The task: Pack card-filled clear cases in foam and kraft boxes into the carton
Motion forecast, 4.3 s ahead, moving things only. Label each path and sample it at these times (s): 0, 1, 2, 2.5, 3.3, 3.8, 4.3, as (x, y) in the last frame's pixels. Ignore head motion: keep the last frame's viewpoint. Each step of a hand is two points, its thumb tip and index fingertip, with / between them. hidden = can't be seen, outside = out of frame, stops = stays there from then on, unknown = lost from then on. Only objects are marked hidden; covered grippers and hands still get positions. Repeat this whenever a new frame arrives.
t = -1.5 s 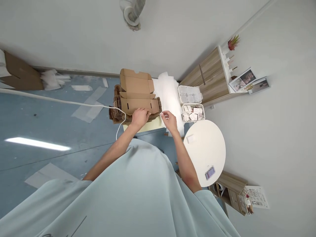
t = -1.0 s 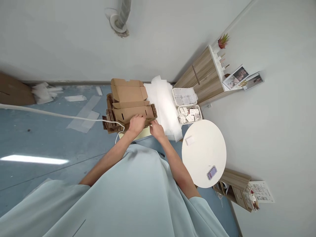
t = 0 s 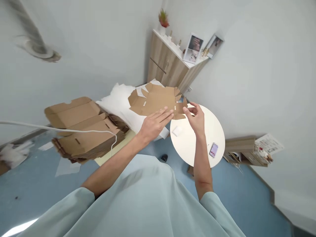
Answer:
kraft cardboard mailer box: (158, 101) (195, 140) stops
left hand: (165, 120)/(175, 115) (190, 151)/(191, 153) (182, 144)/(183, 144) (185, 143)/(186, 141) (189, 145)/(187, 142) (185, 143)/(184, 142) (184, 142)/(183, 142)
right hand: (184, 108)/(188, 103) (200, 155)/(201, 157) (191, 150)/(197, 143) stops

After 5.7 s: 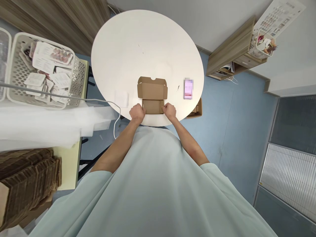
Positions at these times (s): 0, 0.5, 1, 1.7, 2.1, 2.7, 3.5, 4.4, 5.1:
kraft cardboard mailer box: (153, 97) (153, 97) (157, 95) (156, 95) (156, 95) (156, 92) (156, 92) (156, 94) (158, 95)
white foam-wrapped case: (121, 99) (121, 99) (121, 99) (120, 98) (122, 98) (149, 107) (157, 104) stops
left hand: (142, 109)/(141, 109) (143, 109)/(142, 109) (147, 105)/(145, 106) (125, 101)/(117, 97) (128, 101)/(123, 99) (152, 108)/(146, 108) (154, 107)/(152, 103) unknown
right hand: (163, 107)/(164, 108) (165, 108)/(164, 108) (167, 106)/(168, 107) (157, 103)/(158, 106) (156, 106)/(157, 109) (154, 108)/(156, 108) (162, 106)/(161, 106) (167, 89)/(169, 86) (166, 91)/(169, 84)

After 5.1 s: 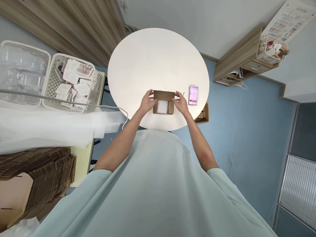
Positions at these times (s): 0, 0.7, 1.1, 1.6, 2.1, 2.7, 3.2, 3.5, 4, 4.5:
kraft cardboard mailer box: (163, 101) (164, 109) (163, 111) (163, 113) (163, 111) (164, 116) (164, 116) (164, 117) (164, 118) (166, 124)
left hand: (157, 101)/(152, 89) (154, 116)/(155, 107) (153, 121)/(156, 117) (153, 121)/(156, 117) (153, 120)/(155, 115) (154, 113)/(153, 112) (155, 115)/(154, 111) (155, 117)/(154, 113) (155, 120)/(153, 115) (159, 131)/(157, 125)
right hand: (171, 97)/(175, 91) (173, 117)/(174, 109) (172, 121)/(171, 117) (173, 121)/(172, 118) (172, 120)/(172, 116) (175, 114)/(174, 118) (174, 115)/(174, 112) (173, 116)/(173, 114) (174, 119)/(173, 116) (174, 129)/(174, 127)

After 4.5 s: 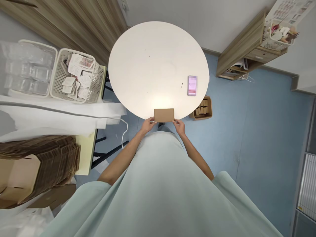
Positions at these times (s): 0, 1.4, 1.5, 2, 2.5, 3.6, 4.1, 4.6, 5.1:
kraft cardboard mailer box: (164, 115) (214, 122) (214, 120) (208, 111) (197, 110) (199, 109) (199, 109) hidden hidden
left hand: (157, 122)/(156, 117) (204, 127)/(202, 124) (205, 125)/(203, 121) (206, 115)/(205, 113) (196, 114)/(195, 113) (219, 108)/(217, 109) (224, 110)/(219, 109) (198, 127)/(196, 121) (143, 131)/(144, 123)
right hand: (173, 120)/(173, 119) (221, 127)/(221, 127) (219, 125)/(220, 124) (207, 116)/(209, 115) (196, 115)/(197, 114) (221, 110)/(219, 110) (226, 110)/(224, 111) (191, 117)/(192, 117) (152, 124)/(155, 123)

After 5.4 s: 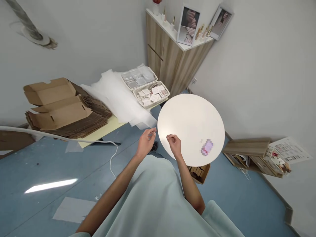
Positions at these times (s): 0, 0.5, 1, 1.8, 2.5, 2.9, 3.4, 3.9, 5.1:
card of press-on nails: (161, 92) (161, 92) (161, 92) (160, 92) (176, 109) (182, 115) (184, 113) (181, 112) (177, 115)
left hand: (155, 133)/(157, 129) (150, 107)/(151, 106) (159, 95)/(159, 96) (160, 93)/(161, 97) (176, 109)/(172, 115) (179, 113)/(183, 119) (181, 114)/(179, 117) (179, 112)/(176, 109) (175, 110)/(174, 116)
right hand: (168, 137)/(168, 138) (161, 118)/(162, 120) (162, 114)/(164, 117) (161, 114)/(163, 119) (183, 106)/(181, 111) (189, 110)/(186, 115) (190, 109)/(189, 111) (187, 109)/(186, 114) (182, 115)/(181, 117)

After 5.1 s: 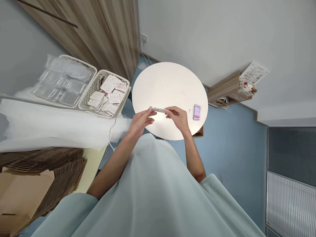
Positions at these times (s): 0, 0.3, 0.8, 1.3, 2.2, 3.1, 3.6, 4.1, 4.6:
card of press-on nails: (159, 110) (158, 112) (157, 112) (159, 113) (171, 118) (173, 118) (160, 120) (148, 118) (144, 117)
left hand: (153, 107)/(155, 111) (154, 109)/(154, 106) (156, 110)/(153, 107) (159, 111)/(155, 109) (168, 111)/(164, 109) (172, 116)/(167, 116) (160, 119)/(157, 118) (137, 118)/(136, 117) (110, 112)/(109, 110)
right hand: (165, 110)/(164, 110) (164, 117)/(164, 114) (162, 118)/(163, 115) (158, 119)/(163, 113) (176, 119)/(165, 116) (173, 122)/(175, 108) (159, 125)/(156, 111) (148, 121)/(146, 110) (140, 119)/(140, 106)

